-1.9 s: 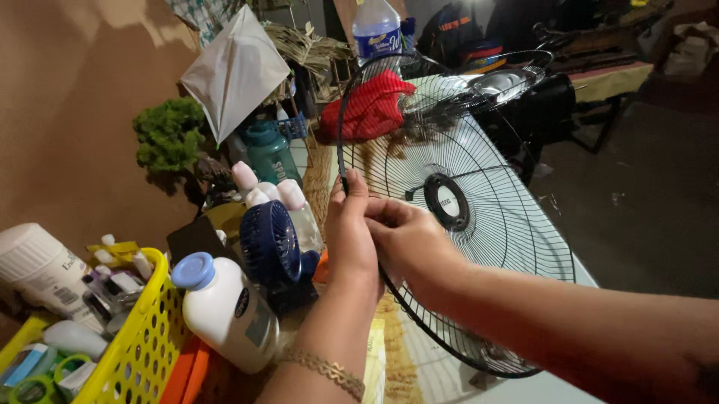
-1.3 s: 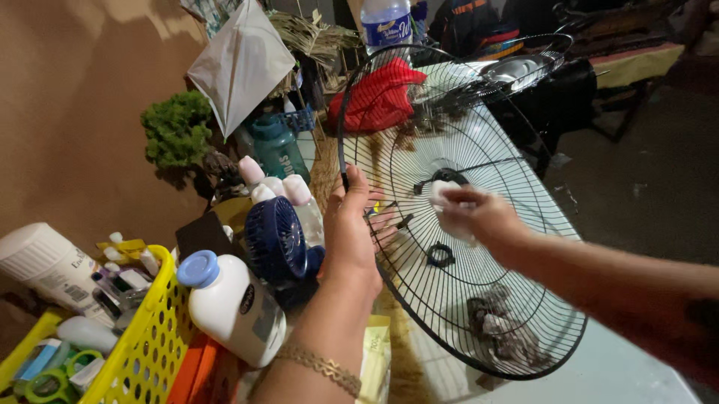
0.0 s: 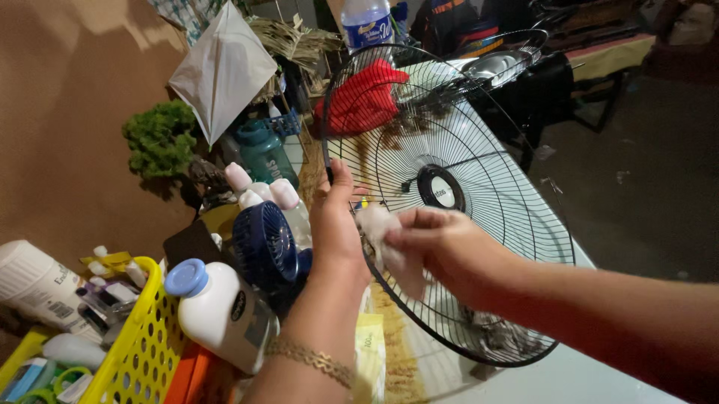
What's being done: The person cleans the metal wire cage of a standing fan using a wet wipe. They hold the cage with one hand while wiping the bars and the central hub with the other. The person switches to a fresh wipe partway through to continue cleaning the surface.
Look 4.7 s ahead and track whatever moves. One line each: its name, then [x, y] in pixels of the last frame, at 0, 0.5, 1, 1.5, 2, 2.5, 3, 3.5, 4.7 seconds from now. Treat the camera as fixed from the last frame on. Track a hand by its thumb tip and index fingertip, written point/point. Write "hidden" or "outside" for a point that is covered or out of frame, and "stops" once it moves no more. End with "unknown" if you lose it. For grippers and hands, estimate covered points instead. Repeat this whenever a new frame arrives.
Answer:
black wire fan cage: [444, 199] [441, 197] [437, 204] [433, 200] [444, 200] [455, 190] [452, 190] [451, 188] [439, 184]
white wet wipe: [384, 238] [409, 236] [417, 266] [416, 251] [432, 243] [421, 238] [431, 221] [420, 213] [391, 244]
left hand: [332, 158]/[349, 164] [334, 159]/[348, 170] [329, 170]/[340, 180] [329, 159]/[340, 178] [338, 161]/[366, 186] [350, 156]/[358, 161] [348, 152]/[354, 158] [347, 151]/[352, 151] [340, 142]/[337, 147]
right hand: [393, 233]/[384, 232] [434, 238]/[425, 236] [436, 285]/[425, 278] [437, 266]/[431, 260] [443, 260]/[440, 256] [429, 251]/[428, 245] [432, 236]/[432, 232] [427, 225]/[427, 225] [392, 265]/[391, 264]

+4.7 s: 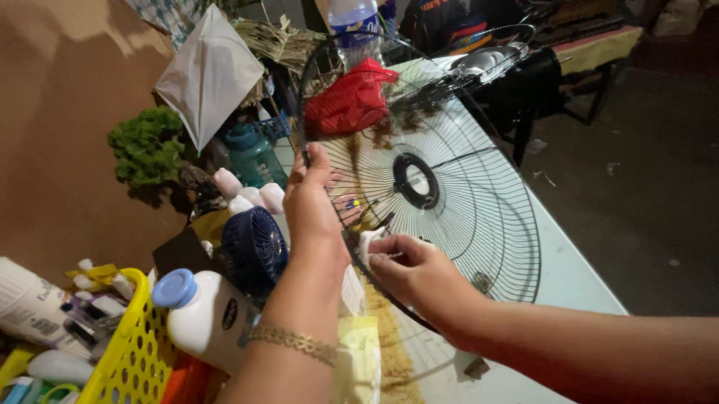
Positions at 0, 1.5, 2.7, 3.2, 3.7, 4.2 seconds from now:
black wire fan cage: [418, 182] [439, 116] [434, 76] [461, 69] [459, 84] [468, 96]
white wet wipe: [372, 244] [413, 193] [459, 127] [465, 117] [454, 108] [475, 139]
left hand: [314, 144]/[316, 148] [264, 131]/[296, 128] [235, 152]/[262, 128] [258, 152]/[287, 124] [262, 151]/[298, 127] [273, 155]/[295, 135]
right hand: [374, 265]/[372, 264] [409, 244]/[382, 203] [488, 158]/[467, 150] [474, 119]/[463, 106] [457, 117]/[451, 113] [467, 155]/[460, 150]

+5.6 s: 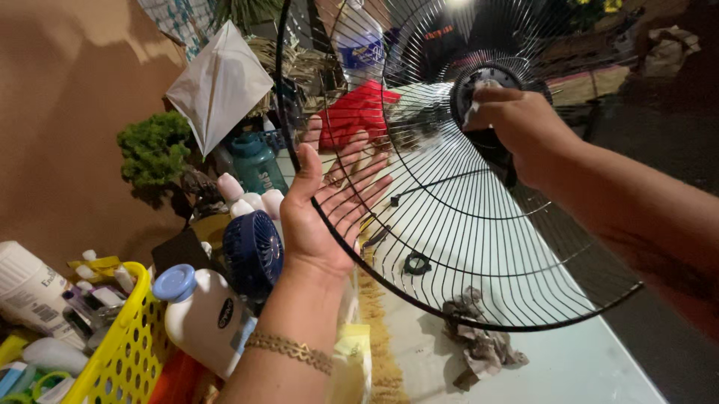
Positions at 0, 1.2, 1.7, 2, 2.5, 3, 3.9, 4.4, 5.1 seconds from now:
black wire fan cage: [485, 103] [478, 124] [482, 121] [487, 111] [482, 118] [473, 126] [462, 114] [454, 110] [466, 103]
white wet wipe: [481, 99] [479, 127] [489, 122] [494, 97] [486, 110] [484, 126] [435, 191] [432, 229] [468, 148]
left hand: [301, 150]/[331, 127] [310, 148]/[325, 127] [314, 148]/[332, 132] [304, 148]/[319, 126] [304, 141]/[319, 120] [300, 150]/[312, 128] [286, 145]/[329, 141] [278, 146]/[297, 135] [277, 152]/[299, 135]
right hand: [471, 117]/[468, 94] [484, 152]/[477, 146] [478, 159]/[487, 132] [483, 134]/[481, 113] [483, 140]/[493, 104] [481, 153]/[487, 119] [446, 209]/[432, 196] [449, 240]/[430, 230] [462, 163]/[453, 156]

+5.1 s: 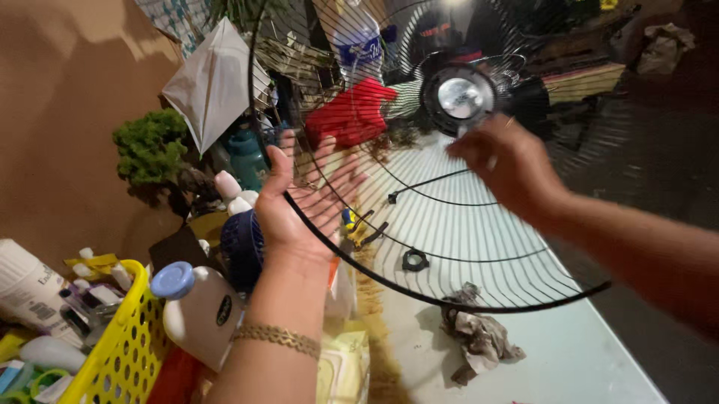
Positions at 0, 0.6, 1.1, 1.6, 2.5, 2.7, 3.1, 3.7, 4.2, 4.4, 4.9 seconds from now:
black wire fan cage: [461, 98] [473, 98] [474, 92] [468, 102] [447, 116] [448, 95] [449, 132] [467, 119] [468, 117] [470, 122] [459, 117]
white wet wipe: [463, 144] [460, 156] [381, 227] [399, 258] [439, 258] [423, 249] [396, 233] [410, 211] [414, 198] [448, 168] [396, 208]
left hand: [271, 148]/[293, 131] [282, 147]/[304, 129] [288, 146]/[307, 127] [289, 149]/[308, 134] [296, 118]/[341, 131] [334, 73]/[332, 65] [360, 168]/[371, 179] [360, 212]/[369, 167] [354, 214]/[367, 174] [359, 215]/[372, 175] [347, 206]/[361, 169]
right hand: [458, 159]/[448, 151] [448, 162]/[440, 147] [391, 230]/[381, 226] [408, 264]/[398, 261] [450, 292]/[436, 256] [444, 232]/[439, 221] [400, 237]/[398, 208] [434, 220]/[424, 211] [435, 213]/[422, 211] [456, 178]/[441, 174] [416, 210]/[406, 209]

